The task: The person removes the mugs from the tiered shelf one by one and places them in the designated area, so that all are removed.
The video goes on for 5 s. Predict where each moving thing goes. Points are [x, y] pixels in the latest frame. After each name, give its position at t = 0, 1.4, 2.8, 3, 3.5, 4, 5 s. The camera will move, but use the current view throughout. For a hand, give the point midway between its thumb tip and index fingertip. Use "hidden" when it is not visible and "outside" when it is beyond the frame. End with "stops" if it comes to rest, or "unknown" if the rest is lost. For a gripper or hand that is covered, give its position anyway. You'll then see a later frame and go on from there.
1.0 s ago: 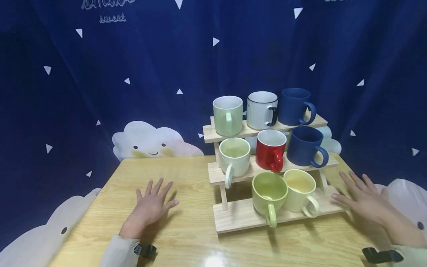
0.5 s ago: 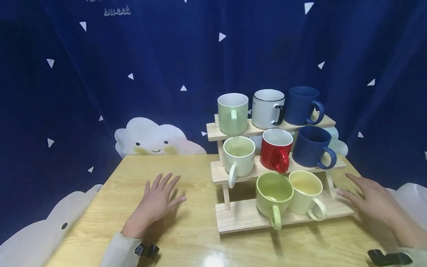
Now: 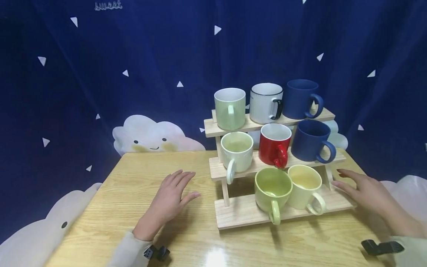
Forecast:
wooden three-tier shelf: [274, 163] [275, 163] [265, 162] stops
left hand: [198, 182] [216, 175] [205, 166] stops
right hand: [337, 176] [330, 175] [319, 181] [319, 180] [318, 177] [318, 177] [310, 201]

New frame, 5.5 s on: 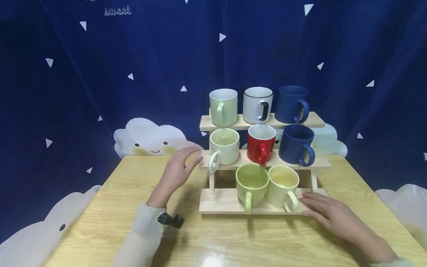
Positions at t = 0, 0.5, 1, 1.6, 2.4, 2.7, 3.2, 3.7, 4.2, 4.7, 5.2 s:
pale green ribbed mug: [223, 108] [223, 108] [223, 108] [224, 108] [222, 108] [218, 109] [206, 104] [186, 109] [175, 118] [175, 133] [180, 146]
left hand: [203, 153] [211, 132] [219, 118] [217, 114] [210, 111] [204, 108] [191, 105] [173, 113] [163, 124] [163, 139] [170, 152]

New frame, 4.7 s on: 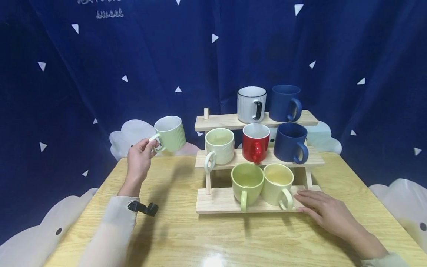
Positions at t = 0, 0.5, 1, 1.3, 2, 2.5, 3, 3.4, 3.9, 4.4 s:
pale green ribbed mug: [170, 133] [176, 147] [183, 156] [185, 159] [183, 161] [183, 162] [186, 159] [187, 158] [184, 159] [183, 160]
left hand: [159, 140] [166, 153] [173, 162] [177, 164] [177, 167] [178, 168] [184, 166] [187, 166] [184, 168] [180, 168]

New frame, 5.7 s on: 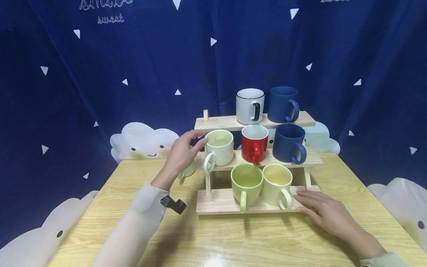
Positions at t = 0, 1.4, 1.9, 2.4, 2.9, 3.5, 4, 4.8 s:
white mug with black rim and handle: [250, 106] [250, 106] [250, 106] [249, 106] [246, 106] [246, 106] [246, 107] [233, 108]
left hand: [208, 136] [253, 120] [258, 112] [256, 111] [244, 109] [240, 108] [238, 108] [225, 110]

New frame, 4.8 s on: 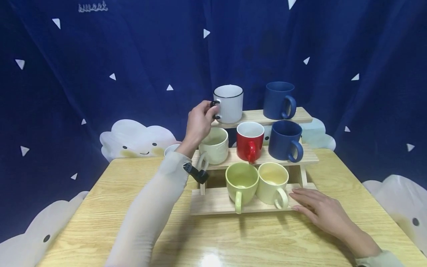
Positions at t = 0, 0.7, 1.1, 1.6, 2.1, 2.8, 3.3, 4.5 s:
white mug with black rim and handle: [228, 104] [210, 107] [205, 108] [196, 108] [179, 109] [149, 126] [142, 143] [150, 161]
left hand: [219, 106] [201, 111] [195, 113] [185, 114] [169, 116] [143, 134] [137, 151] [147, 168]

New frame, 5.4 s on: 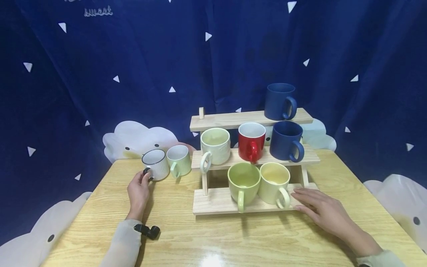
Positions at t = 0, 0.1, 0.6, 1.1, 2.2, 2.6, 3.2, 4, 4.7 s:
left hand: [151, 172] [151, 172] [151, 173] [145, 163] [171, 147] [181, 142] [192, 128] [222, 111] [268, 107]

